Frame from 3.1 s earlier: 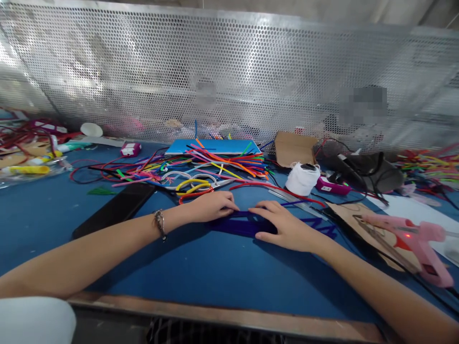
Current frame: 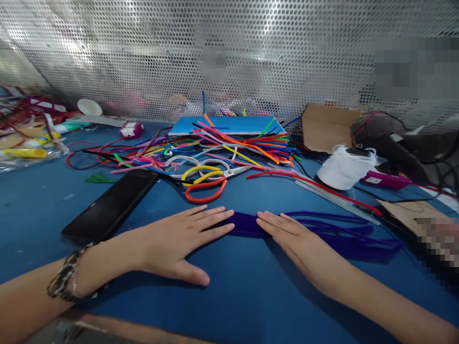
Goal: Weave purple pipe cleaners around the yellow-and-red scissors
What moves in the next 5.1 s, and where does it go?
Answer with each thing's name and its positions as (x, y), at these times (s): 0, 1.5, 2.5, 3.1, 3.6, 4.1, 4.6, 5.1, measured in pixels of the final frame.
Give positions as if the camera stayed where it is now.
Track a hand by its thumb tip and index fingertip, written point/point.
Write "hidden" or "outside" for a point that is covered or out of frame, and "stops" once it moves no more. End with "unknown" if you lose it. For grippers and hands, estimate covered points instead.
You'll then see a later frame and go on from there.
bundle of purple pipe cleaners: (319, 234) (303, 227) (307, 228) (316, 228) (322, 233) stops
left hand: (206, 289)/(233, 229) (217, 238)/(224, 212) (216, 242)/(223, 227) (218, 237)/(226, 235) (209, 144)/(206, 142) (215, 141)/(215, 136) (227, 85)/(223, 86) outside

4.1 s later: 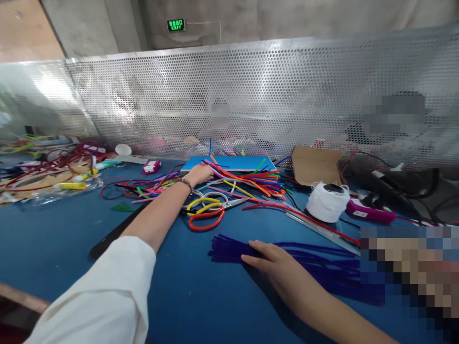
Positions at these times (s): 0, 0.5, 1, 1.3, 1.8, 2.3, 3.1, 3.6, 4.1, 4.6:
bundle of purple pipe cleaners: (305, 262) (305, 262) (305, 262) (305, 262) (305, 262) (305, 262) (305, 262) (304, 260) (296, 256) (308, 262)
black pipe cleaner: hidden hidden (229, 51) (261, 139) (264, 144) hidden hidden (243, 163) stops
single purple pipe cleaner: hidden hidden hidden hidden hidden (267, 165) (307, 165) (299, 244) hidden hidden
left hand: (217, 176)/(217, 172) (226, 139)/(223, 139) (197, 46)/(213, 53) (240, 111)/(244, 122) (247, 181)/(253, 170) (261, 168)/(258, 165) (284, 159)/(287, 170) (247, 240)/(263, 249) (242, 239)/(256, 246) (246, 273)/(257, 254)
right hand: (269, 269)/(239, 259) (272, 270)/(240, 259) (271, 271)/(239, 260) (269, 271)/(238, 260) (269, 272)/(239, 260) (269, 271)/(239, 259) (269, 270)/(239, 259) (269, 268)/(240, 259) (269, 266)/(246, 256) (263, 262)/(248, 255)

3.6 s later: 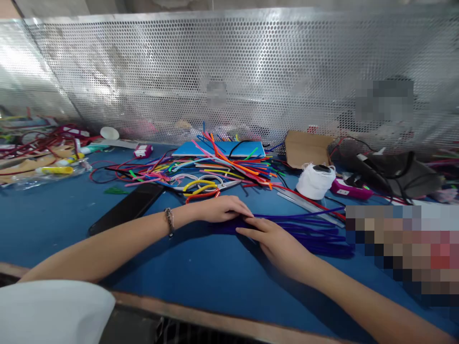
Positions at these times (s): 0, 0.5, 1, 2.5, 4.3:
bundle of purple pipe cleaners: (290, 229) (284, 227) (293, 231) (243, 250) (254, 244)
left hand: (241, 215)/(255, 222) (236, 214)/(249, 220) (240, 242)/(250, 226) (227, 273)/(237, 235) (249, 168)/(247, 162)
right hand: (260, 238)/(234, 231) (260, 235)/(240, 229) (255, 233)/(241, 228) (248, 270)/(236, 235) unknown

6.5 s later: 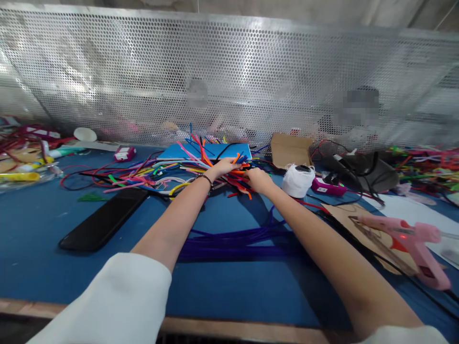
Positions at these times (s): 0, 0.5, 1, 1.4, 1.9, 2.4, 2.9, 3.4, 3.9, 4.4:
bundle of purple pipe cleaners: (244, 245) (244, 245) (244, 245) (244, 245) (244, 245) (245, 243) (249, 252) (253, 251) (258, 255) (260, 254)
single purple pipe cleaner: hidden hidden (244, 162) (295, 131) (252, 202) (243, 229) hidden hidden hidden hidden
left hand: (244, 163)/(244, 162) (241, 162)/(242, 161) (239, 165)/(239, 163) (241, 160)/(241, 160) (232, 221)/(240, 209) (211, 243)/(218, 238) (216, 258)/(226, 239) (209, 248)/(220, 231) (213, 258)/(221, 229) (214, 258)/(222, 230)
right hand: (239, 181)/(239, 177) (237, 181)/(239, 177) (255, 156)/(253, 160) (354, 127)/(354, 139) (296, 195)/(294, 201) (263, 230)/(256, 230) (275, 244)/(267, 243) (287, 235)/(280, 237) (295, 248)/(287, 246) (299, 250)/(291, 253)

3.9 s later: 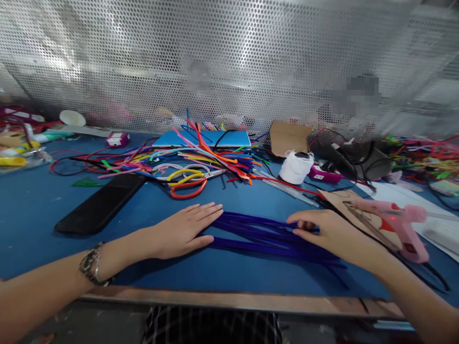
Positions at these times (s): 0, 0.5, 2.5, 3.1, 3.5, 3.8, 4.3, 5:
single purple pipe cleaner: hidden hidden hidden (265, 217) (271, 211) (272, 208) (275, 203) (256, 197)
left hand: (215, 239)/(222, 213) (215, 239)/(222, 213) (213, 240)/(222, 215) (250, 228)/(247, 228) (265, 210)/(260, 214) (254, 204)/(254, 207) (236, 200)/(239, 202) (202, 191)/(205, 197)
right hand: (293, 228)/(286, 228) (297, 231)/(289, 234) (327, 215)/(320, 220) (280, 221)/(276, 224) (271, 210)/(275, 217) (280, 210)/(290, 220) (301, 200)/(305, 212) (300, 197)/(304, 206)

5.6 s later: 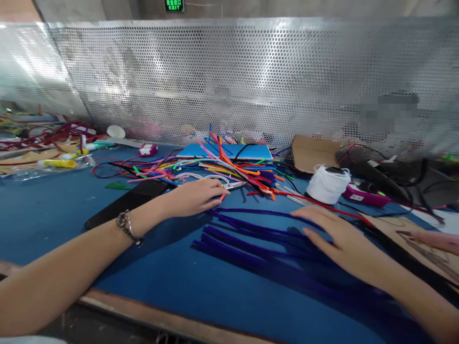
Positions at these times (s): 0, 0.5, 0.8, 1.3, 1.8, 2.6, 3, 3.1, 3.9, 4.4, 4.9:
yellow-and-red scissors: (224, 188) (215, 192) (213, 191) (203, 179) (194, 242) (213, 255) (207, 261) stops
single purple pipe cleaner: (276, 213) (276, 213) (276, 213) (276, 213) (276, 213) (276, 213) (276, 213) (276, 213) (276, 213) (240, 208) (237, 208)
left hand: (220, 201)/(227, 199) (210, 200)/(218, 191) (206, 196)/(216, 187) (193, 184)/(197, 175) (171, 266)/(186, 248) (208, 262)/(205, 244) (229, 238)/(232, 207) (231, 241)/(234, 212) (220, 218)/(228, 206) (216, 202)/(223, 201) (216, 217)/(226, 208)
right hand: (305, 228)/(290, 218) (293, 241)/(281, 242) (296, 242)/(281, 217) (250, 264)/(235, 235) (253, 259)/(236, 232) (261, 263)/(244, 235) (276, 266)/(252, 242) (275, 279)/(249, 252) (261, 221)/(246, 214) (253, 209)/(249, 213) (249, 220)/(240, 219)

